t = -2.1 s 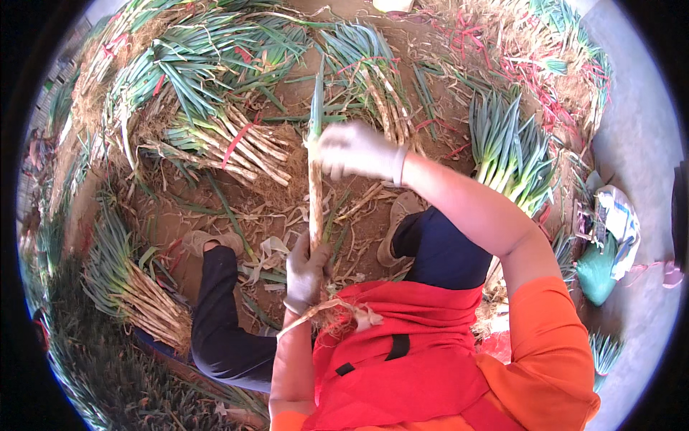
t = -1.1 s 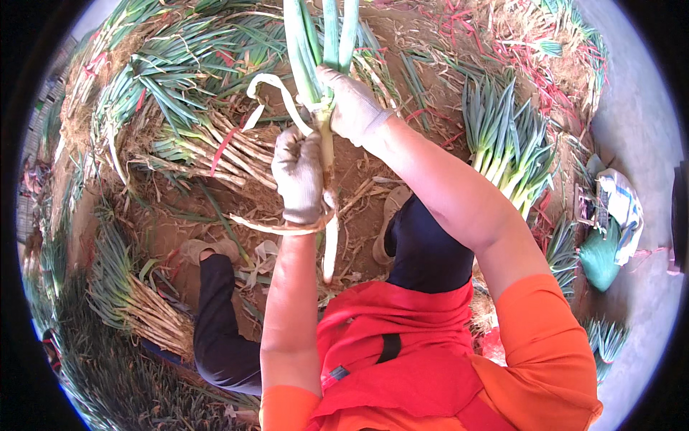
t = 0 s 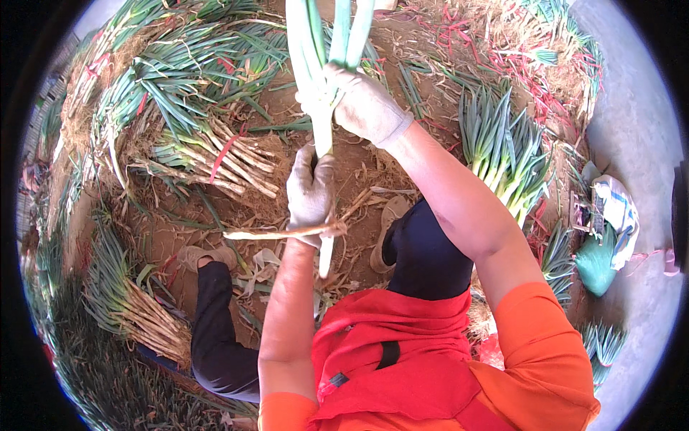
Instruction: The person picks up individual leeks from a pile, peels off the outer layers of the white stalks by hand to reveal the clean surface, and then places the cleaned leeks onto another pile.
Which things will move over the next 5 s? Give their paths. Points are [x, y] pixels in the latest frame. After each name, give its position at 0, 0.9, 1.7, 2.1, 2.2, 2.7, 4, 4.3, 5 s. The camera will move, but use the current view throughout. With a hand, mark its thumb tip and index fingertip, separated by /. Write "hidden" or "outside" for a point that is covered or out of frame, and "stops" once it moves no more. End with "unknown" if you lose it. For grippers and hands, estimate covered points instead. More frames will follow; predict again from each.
large leek with thick white stalk: [323, 138] [315, 140] [307, 143] [310, 150] [313, 152] [314, 139] [328, 142] [331, 140] [305, 145]
left hand: [324, 158]/[321, 143] [325, 151]/[305, 129] [306, 158]/[299, 143] [292, 148]/[295, 146] [291, 152]/[294, 152] [307, 194]/[301, 186] [318, 287]/[315, 275] [293, 246]/[288, 246] [307, 182]/[318, 185]
right hand: [328, 67]/[310, 68] [315, 72]/[297, 76] [315, 79]/[289, 84] [310, 80]/[293, 82] [311, 76]/[296, 77] [323, 77]/[318, 69] [334, 63]/[333, 59] [349, 62]/[343, 61] [320, 85]/[308, 81]

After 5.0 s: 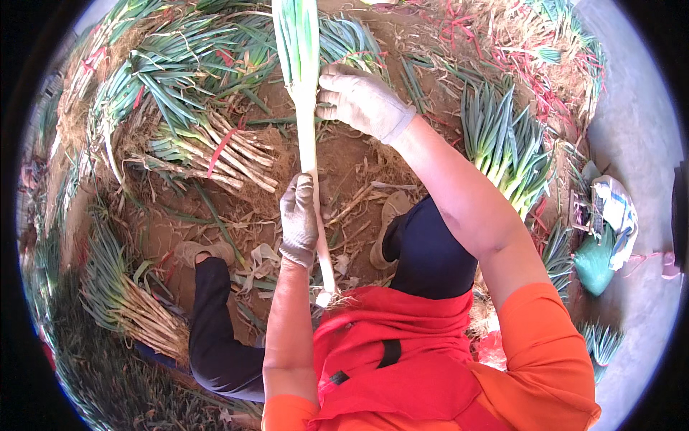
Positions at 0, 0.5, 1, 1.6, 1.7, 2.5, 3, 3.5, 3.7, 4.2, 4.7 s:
large leek with thick white stalk: [307, 140] [322, 142] [307, 151] [338, 145] [346, 148] [335, 133] [330, 130] [320, 132] [340, 133] [316, 132] [347, 130]
left hand: [308, 178]/[319, 181] [329, 190]/[318, 186] [282, 116]/[285, 115] [285, 293]/[279, 296] [283, 293]/[274, 297] [331, 242]/[344, 243] [343, 252]/[341, 245] [333, 244]/[326, 238] [344, 257]/[345, 244] [313, 132]/[306, 125] [312, 218]/[313, 214]
right hand: [324, 78]/[311, 73] [325, 68]/[316, 68] [308, 75]/[300, 77] [373, 47]/[366, 46] [386, 46]/[379, 45] [347, 84]/[331, 69] [344, 59]/[337, 65] [334, 65]/[333, 73] [346, 58]/[330, 69] [312, 67]/[292, 69] [354, 46]/[335, 50]

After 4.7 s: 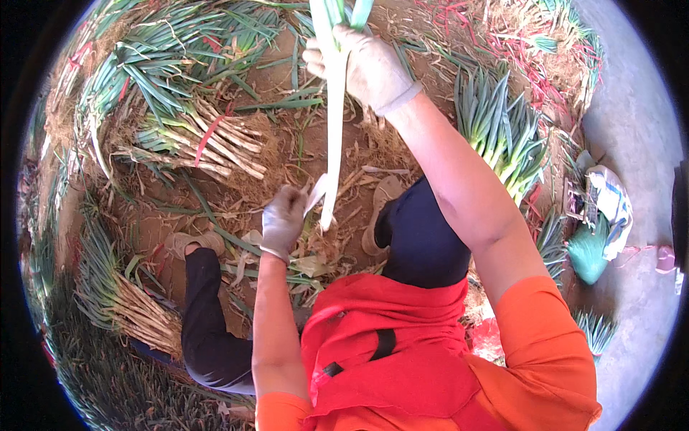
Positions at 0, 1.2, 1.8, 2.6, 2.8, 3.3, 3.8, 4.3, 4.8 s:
large leek with thick white stalk: [335, 113] [350, 145] [364, 124] [354, 124] [353, 122] [334, 117] [332, 112] [341, 85] [342, 102]
left hand: [301, 205]/[302, 201] [333, 235]/[357, 217] [327, 324]/[336, 320] [346, 226]/[351, 230] [336, 252]/[349, 260] [340, 241]/[340, 233] [339, 191]/[335, 186] [318, 208]/[324, 202] [310, 266]/[310, 259]
right hand: [342, 26]/[322, 31] [348, 46]/[346, 52] [382, 49]/[378, 54] [359, 39]/[354, 49] [361, 38]/[353, 48] [323, 63]/[327, 63] [326, 54]/[327, 55] [321, 62]/[330, 57] [337, 47]/[341, 47]

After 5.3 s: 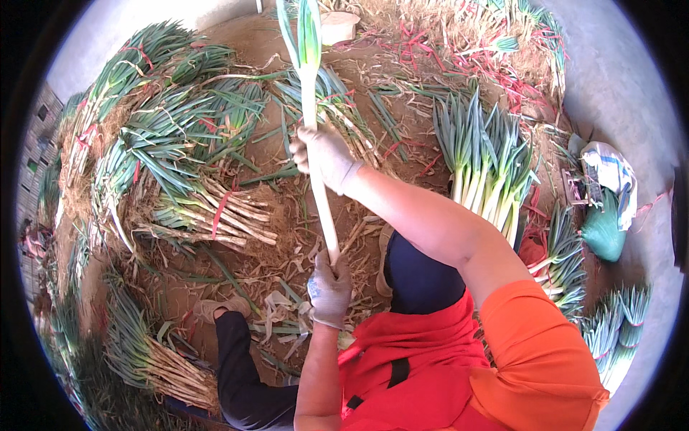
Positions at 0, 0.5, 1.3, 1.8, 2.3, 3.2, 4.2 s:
large leek with thick white stalk: [314, 156] [317, 154] [506, 211] [510, 230] [520, 228] [520, 228] hidden
left hand: [343, 257]/[334, 253] [339, 324]/[336, 322] [330, 327]/[329, 322] [326, 337]/[323, 323] [329, 336]/[326, 323] [332, 330]/[328, 322] [344, 309]/[345, 307]
right hand: [302, 132]/[301, 135] [297, 121]/[301, 120] [504, 191]/[508, 192] [499, 249]/[504, 251] [508, 250]/[515, 251] [496, 236]/[503, 238] [433, 206]/[434, 198]

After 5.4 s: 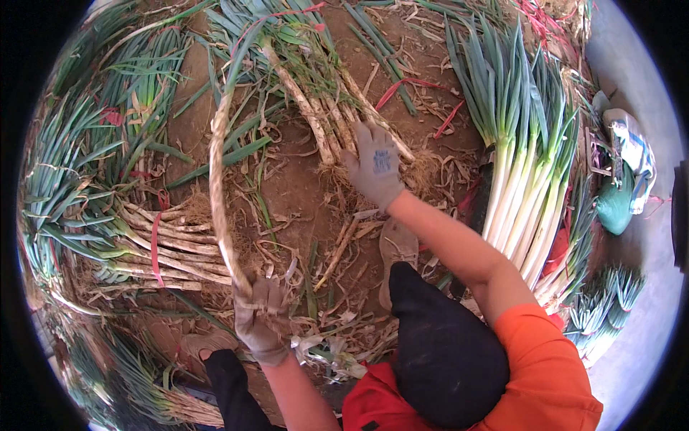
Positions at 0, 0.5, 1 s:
slender leek with dirty brown skin: [216, 162] [184, 191] [241, 180]
left hand: [246, 289]/[254, 269] [221, 350]/[222, 326] [274, 312]/[272, 288]
right hand: [348, 152]/[357, 126] [319, 172]/[309, 164] [348, 159]/[355, 143]

